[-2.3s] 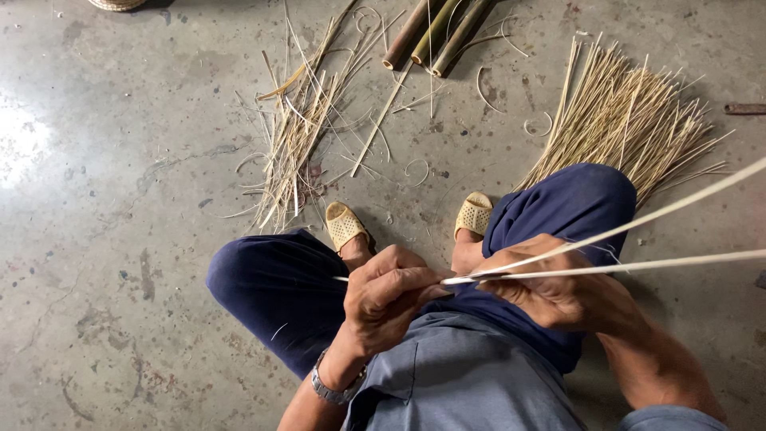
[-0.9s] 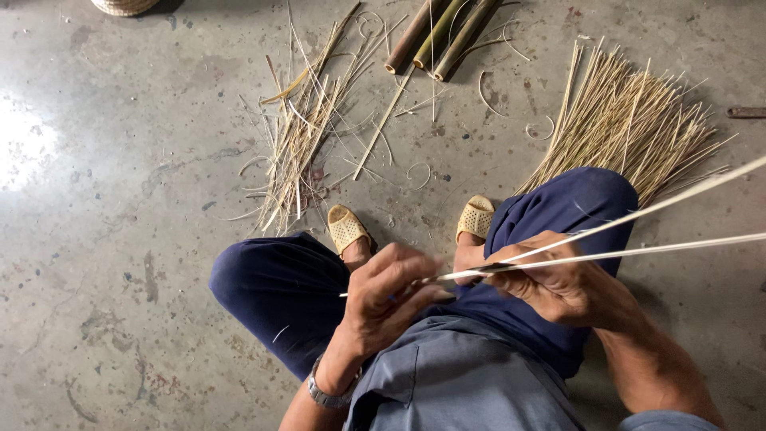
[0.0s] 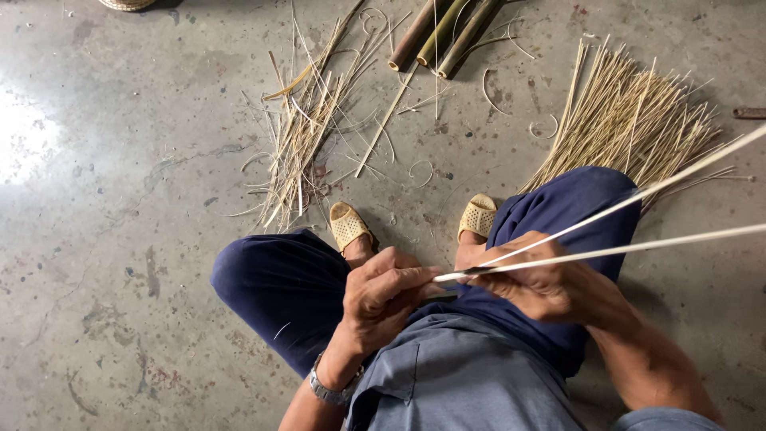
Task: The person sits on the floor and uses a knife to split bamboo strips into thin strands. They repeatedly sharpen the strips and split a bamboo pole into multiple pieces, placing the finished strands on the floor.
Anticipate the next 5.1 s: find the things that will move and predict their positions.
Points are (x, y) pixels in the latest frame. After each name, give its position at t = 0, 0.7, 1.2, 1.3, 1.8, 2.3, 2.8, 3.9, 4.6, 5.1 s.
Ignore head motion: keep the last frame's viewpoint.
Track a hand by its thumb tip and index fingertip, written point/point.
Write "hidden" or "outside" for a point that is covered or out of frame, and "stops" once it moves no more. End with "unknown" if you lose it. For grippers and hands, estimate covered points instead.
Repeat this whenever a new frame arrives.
knife with wooden handle: (493, 275) (491, 274) (492, 271) (489, 269) (488, 270) (484, 275) (527, 251) (510, 249) (509, 263) (598, 276)
thin bamboo strand: (598, 253) (599, 250) (596, 246) (595, 245) (604, 244) (610, 241) (589, 189) (384, 133) (359, 114) (423, 169)
thin bamboo strand: (622, 204) (623, 193) (619, 193) (618, 191) (622, 176) (613, 138) (563, 119) (388, 130) (364, 114) (427, 171)
left hand: (439, 291)/(434, 271) (437, 291)/(434, 270) (437, 290)/(433, 266) (430, 286)/(427, 267) (438, 289)/(436, 266) (443, 288)/(437, 271) (479, 258)/(485, 224) (406, 175)/(406, 161) (370, 134)/(377, 122) (286, 60)/(290, 53)
right hand: (475, 289)/(464, 277) (473, 288)/(460, 274) (476, 285)/(459, 270) (474, 284)/(458, 272) (473, 284)/(457, 271) (464, 287)/(455, 278) (461, 284)/(436, 267) (476, 235)/(463, 231) (469, 249)/(469, 253) (557, 273)/(564, 271)

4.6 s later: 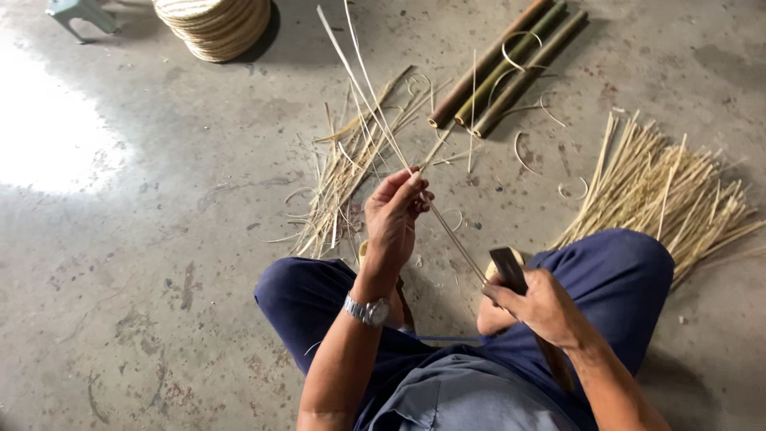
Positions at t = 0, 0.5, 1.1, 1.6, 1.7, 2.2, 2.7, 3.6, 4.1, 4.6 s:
knife with wooden handle: (529, 311) (622, 338) (597, 333) (528, 331) (543, 317) (556, 211) (556, 217) (518, 288) (525, 300) (482, 321)
thin bamboo strand: (401, 162) (452, 214) (440, 205) (416, 154) (429, 157) (534, 167) (535, 186) (467, 220) (442, 210) (528, 213)
thin bamboo strand: (406, 162) (456, 217) (445, 205) (420, 152) (435, 158) (550, 166) (501, 107) (499, 187) (498, 224) (498, 224)
left hand: (409, 178)/(416, 169) (346, 115)/(350, 110) (368, 141)/(377, 126) (423, 177)/(432, 157) (431, 187)/(439, 168) (482, 240)/(484, 236) (416, 194)/(415, 194) (452, 242)/(454, 235) (419, 237)/(423, 239) (435, 284)/(441, 284)
right hand: (491, 293)/(490, 297) (580, 330)/(588, 330) (559, 327)/(560, 325) (491, 309)/(492, 308) (503, 290)/(497, 283) (530, 180)/(527, 175) (547, 176)/(543, 180) (527, 223)/(490, 236) (545, 253)/(528, 254) (459, 297)/(438, 254)

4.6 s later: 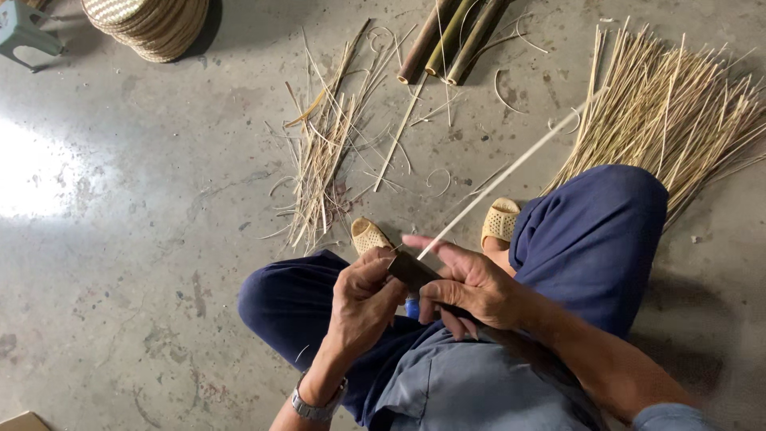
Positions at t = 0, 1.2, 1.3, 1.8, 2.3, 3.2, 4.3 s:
knife with wooden handle: (461, 306) (497, 292) (506, 285) (528, 263) (578, 177) (636, 186) (585, 316)
thin bamboo strand: (497, 180) (488, 213) (481, 220) (432, 256) (355, 281) (396, 185) (690, 110)
left hand: (407, 275)/(415, 272) (399, 306)/(401, 295) (394, 308)/(396, 295) (369, 324)/(369, 310) (330, 322)/(327, 311) (325, 260)/(295, 241) (422, 251)/(409, 235)
right hand: (430, 287)/(409, 240) (462, 266)/(440, 246) (469, 256)/(450, 236) (494, 229)/(475, 217) (545, 123)/(544, 125) (620, 154)/(619, 157) (558, 277)/(548, 267)

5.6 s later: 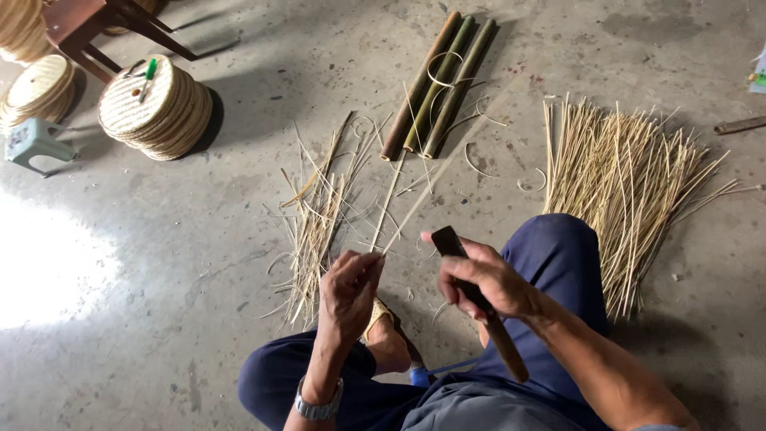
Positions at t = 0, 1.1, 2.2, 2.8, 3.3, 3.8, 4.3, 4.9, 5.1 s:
knife with wooden handle: (481, 302) (478, 320) (541, 267) (683, 272) (601, 342) (616, 358) (566, 261) (536, 261) (532, 258)
thin bamboo strand: (437, 174) (420, 268) (373, 318) (691, 227) (625, 219) (606, 184) stops
left hand: (381, 265)/(382, 258) (360, 351)/(358, 346) (318, 376)/(317, 364) (331, 281)/(308, 252) (379, 318)/(374, 292) (386, 274)/(379, 265) (372, 281)/(365, 276) (379, 279)/(367, 276) (382, 277)/(368, 275)
right hand: (452, 254)/(424, 235) (426, 280)/(404, 279) (500, 220)/(483, 218) (669, 227)/(667, 232) (601, 302)/(590, 309) (604, 323)/(601, 335) (575, 254)/(546, 247) (532, 254)/(516, 253) (528, 253)/(511, 252)

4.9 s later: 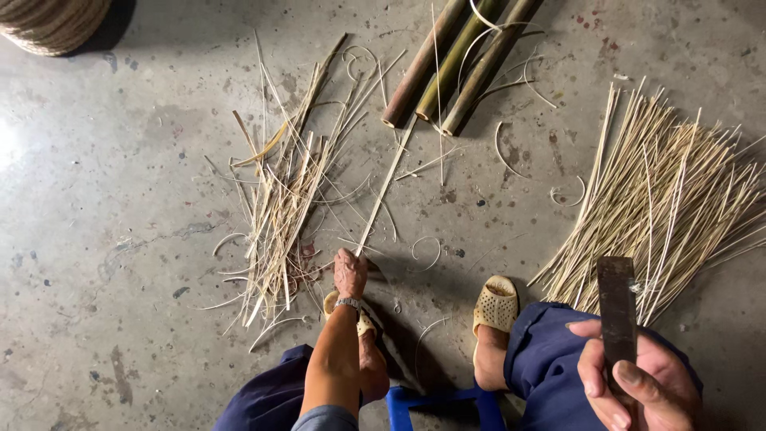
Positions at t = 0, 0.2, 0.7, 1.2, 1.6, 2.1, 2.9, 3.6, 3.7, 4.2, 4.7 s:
knife with wooden handle: (621, 365) (621, 366) (614, 351) (581, 350) (580, 356) (584, 335) (553, 345) (563, 336) (573, 333) (564, 315) (516, 142)
wide flat bamboo strip: (387, 184) (389, 184) (381, 194) (427, 177) (406, 149) (554, 212) (488, 193) (348, 134) (307, 145) (300, 162) (300, 162)
left hand: (365, 255)/(351, 250) (370, 254)/(352, 249) (370, 251)/(366, 250) (417, 277)/(424, 279) (408, 319)/(416, 316) (421, 415)/(423, 413) (467, 422)/(469, 401) (333, 310)/(336, 301) (288, 289)/(274, 279) (357, 352)/(339, 302) (381, 328)/(375, 274)
right hand: (627, 365)/(581, 327) (626, 371)/(579, 330) (617, 350)/(574, 302) (572, 327)/(540, 314) (569, 334)/(542, 319) (557, 302)/(553, 294) (512, 325)/(516, 329) (532, 318)/(519, 287) (539, 315)/(525, 285) (538, 279)/(513, 252) (492, 132)/(499, 135)

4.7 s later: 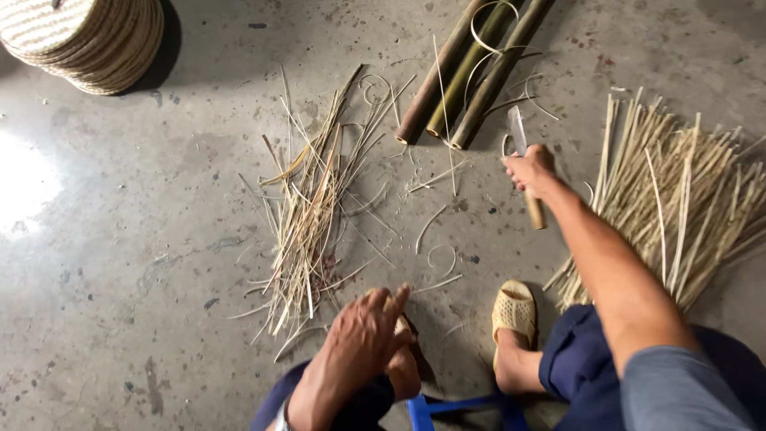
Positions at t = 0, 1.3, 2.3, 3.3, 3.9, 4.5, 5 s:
knife with wooden handle: (527, 168) (488, 174) (451, 130) (504, 306) (516, 337) (572, 403) (519, 352)
olive green bamboo pole: (473, 62) (473, 62) (480, 58) (465, 304) (465, 370) (435, 343) (428, 361)
dark green bamboo pole: (500, 72) (531, 70) stops
left hand: (408, 341)/(401, 290) (430, 349)/(432, 316) (425, 359)/(425, 326) (441, 295)/(420, 237) (472, 339)/(457, 305) (443, 305)/(422, 286) (455, 317)/(408, 258)
right hand: (504, 159)/(510, 162) (488, 148)/(481, 147) (431, 130)/(441, 120) (460, 315)/(464, 252) (493, 319)/(492, 316) (566, 380)/(551, 376) (506, 338)/(497, 340)

